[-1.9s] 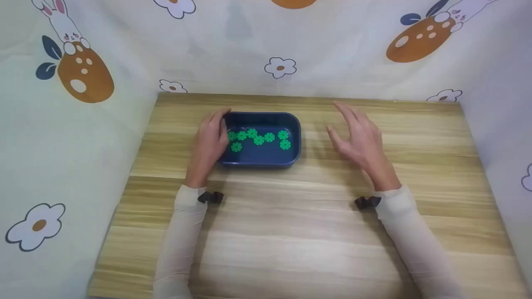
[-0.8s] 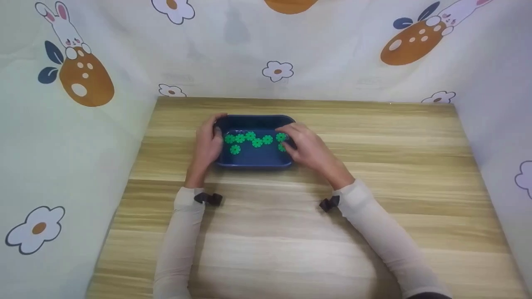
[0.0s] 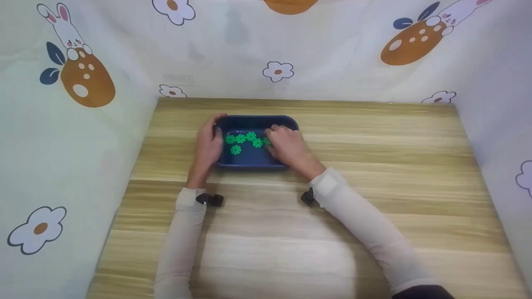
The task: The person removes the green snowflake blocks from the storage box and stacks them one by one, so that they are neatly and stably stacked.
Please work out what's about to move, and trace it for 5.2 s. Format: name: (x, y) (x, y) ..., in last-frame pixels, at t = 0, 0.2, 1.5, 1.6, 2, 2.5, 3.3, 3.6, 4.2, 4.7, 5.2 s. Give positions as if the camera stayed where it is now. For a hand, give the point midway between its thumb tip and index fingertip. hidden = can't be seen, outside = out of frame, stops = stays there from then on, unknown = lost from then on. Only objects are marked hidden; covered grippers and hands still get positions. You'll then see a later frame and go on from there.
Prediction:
green snowflake block: (267, 141) (267, 142) (265, 138) (265, 135) (270, 129) (272, 129) (289, 132) (295, 133) (308, 133) (314, 144) (319, 148)
right hand: (264, 143) (265, 145) (260, 140) (260, 138) (263, 133) (267, 132) (284, 136) (290, 137) (303, 137) (309, 148) (313, 152)

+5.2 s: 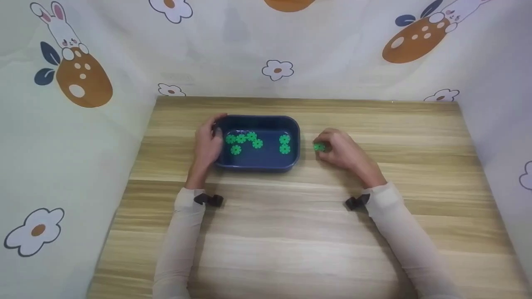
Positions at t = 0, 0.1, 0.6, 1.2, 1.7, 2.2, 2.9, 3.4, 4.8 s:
right hand: (313, 151) (314, 151) (315, 151) (310, 141) (295, 133) (280, 137) (278, 148) (282, 150) (271, 146)

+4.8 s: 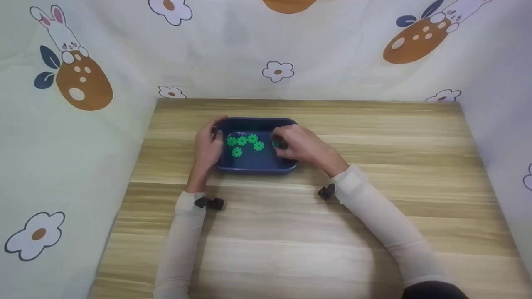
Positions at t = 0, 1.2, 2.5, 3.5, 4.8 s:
green snowflake block: (278, 144) (292, 139) (319, 145) stops
right hand: (272, 148) (288, 142) (314, 150) stops

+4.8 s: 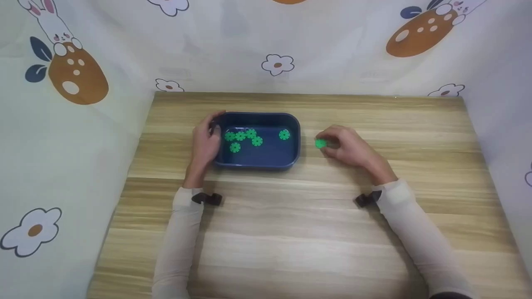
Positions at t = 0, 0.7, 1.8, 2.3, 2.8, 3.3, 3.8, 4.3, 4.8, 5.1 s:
green snowflake block: (284, 134) (284, 134) (284, 134) (283, 136) (282, 138) (280, 141) (277, 137) (273, 133) (280, 124) (289, 125)
right hand: (316, 147) (315, 146) (274, 138) (280, 137) (281, 138) (279, 142) (274, 138) (267, 137) (275, 128) (284, 129)

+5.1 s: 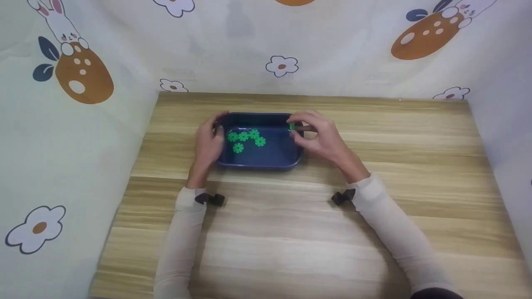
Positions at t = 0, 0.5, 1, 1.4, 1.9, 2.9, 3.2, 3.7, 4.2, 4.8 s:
green snowflake block: (293, 126) (304, 131) (318, 135) (322, 143) stops
right hand: (288, 131) (301, 135) (313, 140) (318, 147) (320, 151) (319, 147) (320, 146) (320, 145) (321, 145) (310, 135)

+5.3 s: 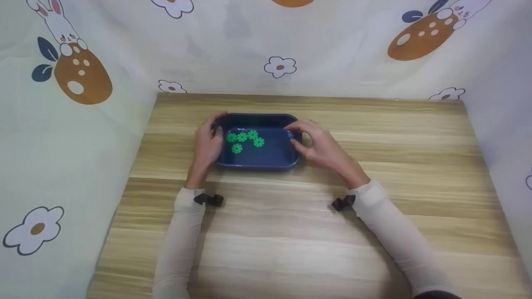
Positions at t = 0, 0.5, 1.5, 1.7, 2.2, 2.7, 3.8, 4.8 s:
green snowflake block: (258, 142) (258, 142) (258, 142) (259, 143) (262, 147) (266, 146) (269, 124) (306, 134)
right hand: (285, 138) (269, 140) (255, 149) (256, 149) (257, 149) (260, 148) (264, 126) (302, 138)

